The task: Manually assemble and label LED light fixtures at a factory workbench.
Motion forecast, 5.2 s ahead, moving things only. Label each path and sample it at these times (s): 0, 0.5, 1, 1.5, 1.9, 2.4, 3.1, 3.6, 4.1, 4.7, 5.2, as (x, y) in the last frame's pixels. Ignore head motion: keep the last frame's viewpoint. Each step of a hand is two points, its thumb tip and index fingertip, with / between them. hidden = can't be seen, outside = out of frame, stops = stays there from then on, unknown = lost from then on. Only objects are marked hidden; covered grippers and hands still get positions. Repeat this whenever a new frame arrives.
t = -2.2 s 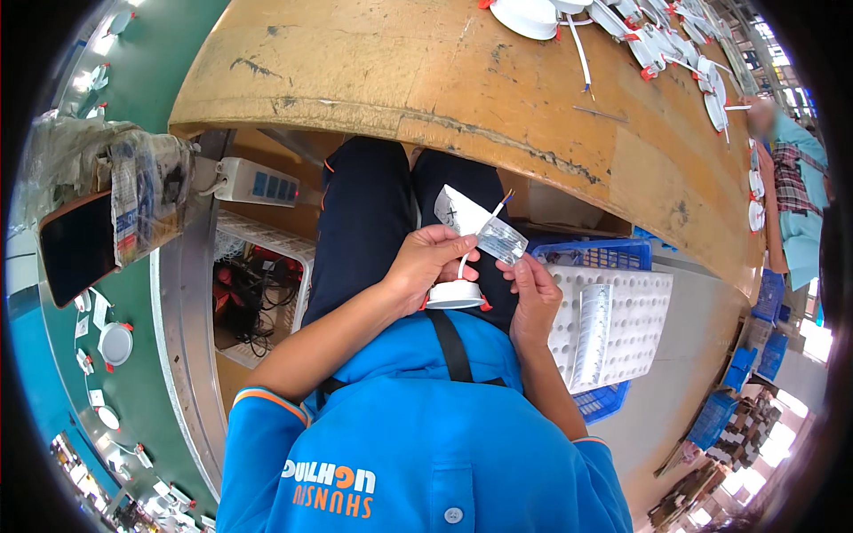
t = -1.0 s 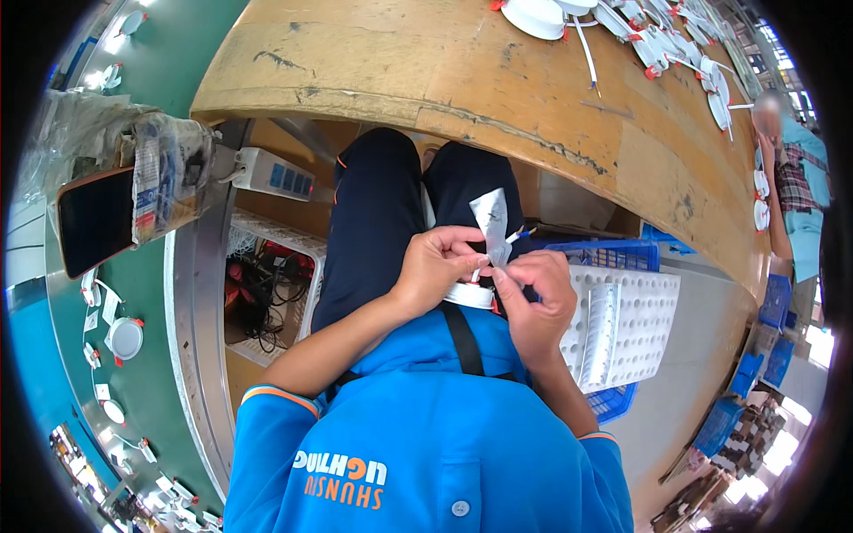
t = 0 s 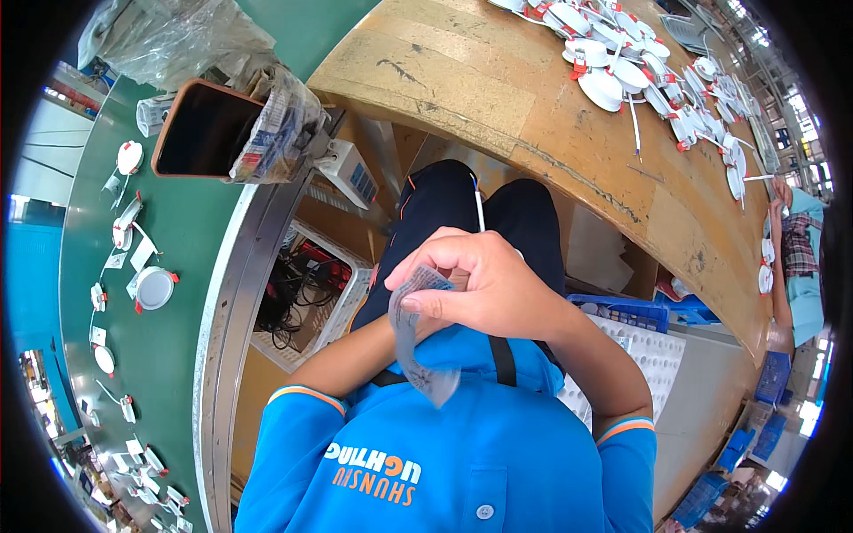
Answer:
white round LED downlight with cable and red clips: (478, 207) (511, 325) (520, 320) (528, 319) (532, 326) stops
silver printed adhesive label: (411, 340) (517, 263) (538, 262) (548, 261) (557, 265) (550, 274) stops
left hand: (488, 234)/(485, 233) (524, 280)/(524, 273) (528, 289)/(537, 284) (541, 273)/(542, 277) (536, 270)/(547, 276) (539, 274)/(546, 273) stops
right hand: (418, 304)/(410, 288) (530, 273)/(539, 273) (557, 267)/(562, 269) (566, 268)/(569, 271) (571, 274)/(575, 275) (568, 274)/(573, 276) (574, 270)/(576, 272) stops

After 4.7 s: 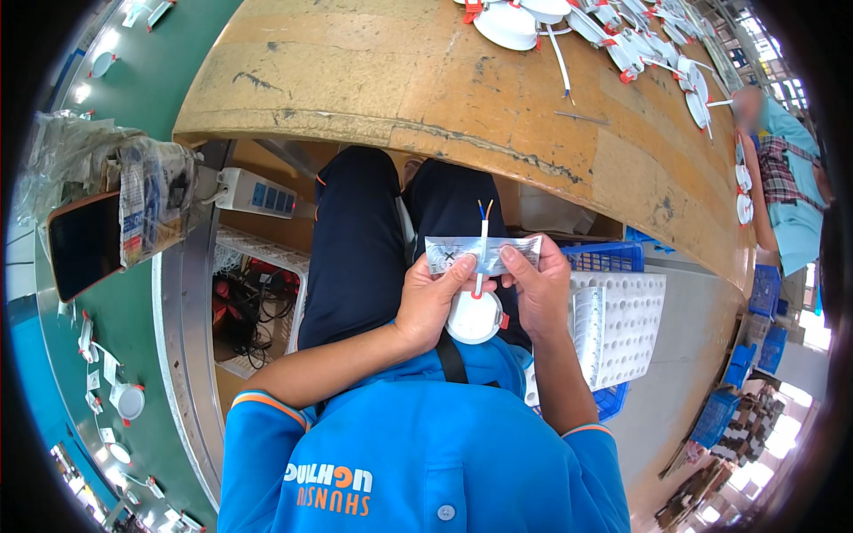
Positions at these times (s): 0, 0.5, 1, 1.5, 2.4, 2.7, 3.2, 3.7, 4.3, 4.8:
right hand: (508, 249)/(512, 251) (511, 247)/(511, 249) (511, 250)/(512, 251) (489, 267)/(495, 265) (506, 253)/(510, 254) stops

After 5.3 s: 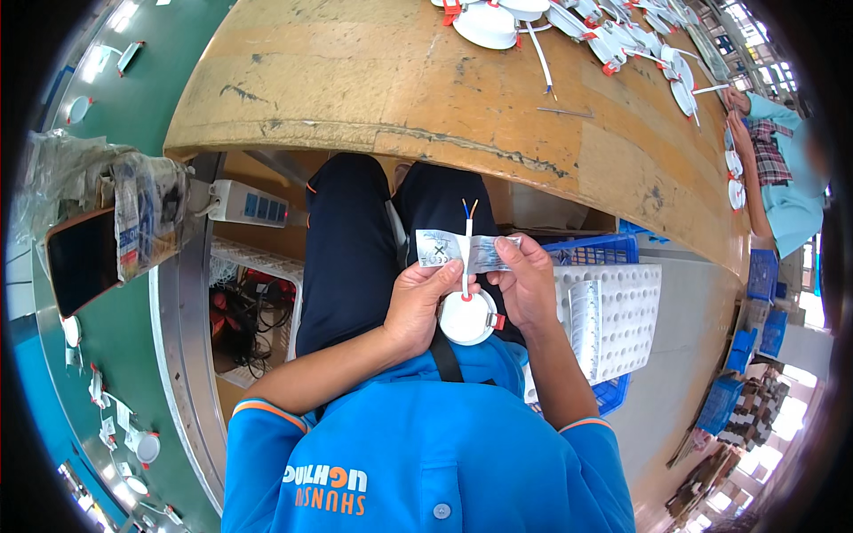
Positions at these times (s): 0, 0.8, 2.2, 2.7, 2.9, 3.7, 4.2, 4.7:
white round LED downlight with cable and red clips: (468, 317) (472, 326) (465, 303) (460, 296) stops
silver printed adhesive label: (467, 252) (479, 263) (469, 240) (456, 242) (451, 251) (445, 246) stops
left hand: (456, 262)/(465, 265) (470, 278)/(478, 279) (465, 270)/(464, 251) (447, 257)/(449, 252) (426, 262)/(430, 257) (423, 267)/(426, 259) stops
right hand: (503, 241)/(498, 247) (528, 243)/(502, 269) (488, 222)/(497, 228) (464, 212)/(472, 206) (486, 247)/(490, 229) (471, 243)/(468, 243) stops

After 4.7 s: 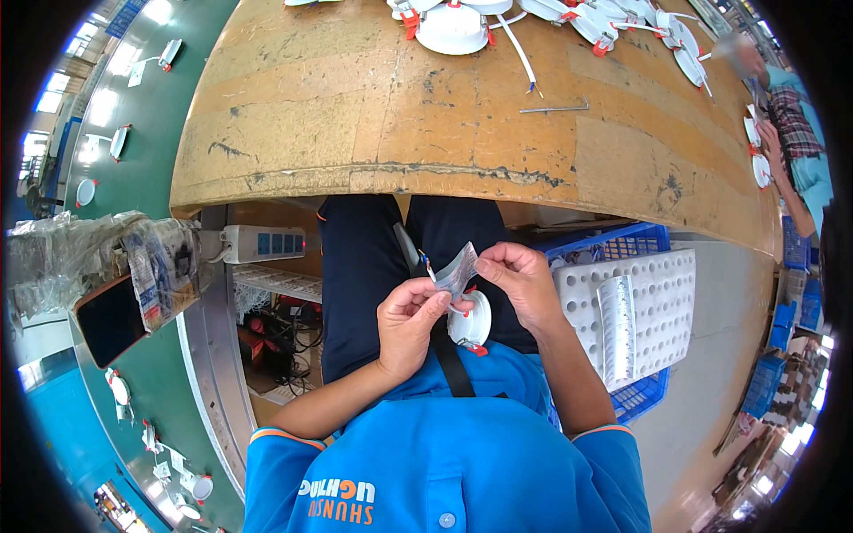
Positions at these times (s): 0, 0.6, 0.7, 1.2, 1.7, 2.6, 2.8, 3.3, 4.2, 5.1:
white round LED downlight with cable and red clips: (469, 320) (470, 320) (470, 321) (468, 321) (468, 321) (471, 324) (471, 324) (472, 325) (472, 328) (408, 290)
silver printed adhesive label: (456, 270) (455, 271) (456, 271) (457, 272) (455, 275) (460, 274) (461, 274) (463, 275) (462, 276) (394, 273)
left hand: (441, 296)/(443, 287) (442, 298)/(444, 290) (442, 298)/(444, 290) (437, 296)/(441, 288) (437, 298)/(441, 288) (454, 308)/(443, 300) (455, 310)/(444, 303) unknown
right hand: (479, 264)/(478, 262) (475, 263)/(475, 262) (475, 263)/(475, 262) (493, 246)/(494, 231) (470, 268)/(464, 260) (458, 290)/(454, 280) (457, 285)/(455, 277) (455, 293)/(448, 269) (456, 303)/(434, 253) (452, 300)/(452, 267)

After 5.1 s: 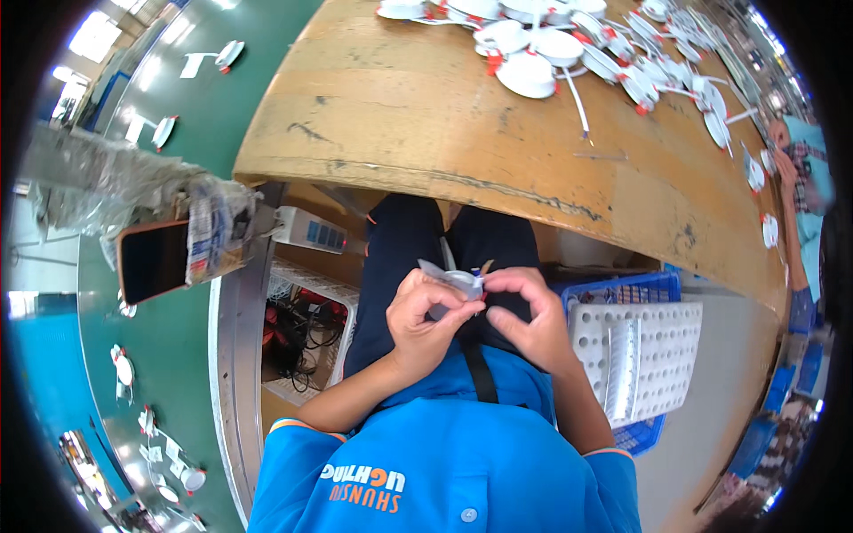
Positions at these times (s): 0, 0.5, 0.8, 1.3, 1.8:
white round LED downlight with cable and red clips: (456, 293) (482, 326) (478, 342) (476, 334) (479, 333)
silver printed adhesive label: (446, 276) (484, 235) (458, 256) stops
left hand: (477, 307)/(457, 307) (453, 290)/(436, 275) (476, 270)/(478, 247) (475, 255)/(479, 252) (487, 273)/(489, 274)
right hand: (493, 308)/(497, 278) (494, 286)/(480, 284) (481, 306)/(469, 306) stops

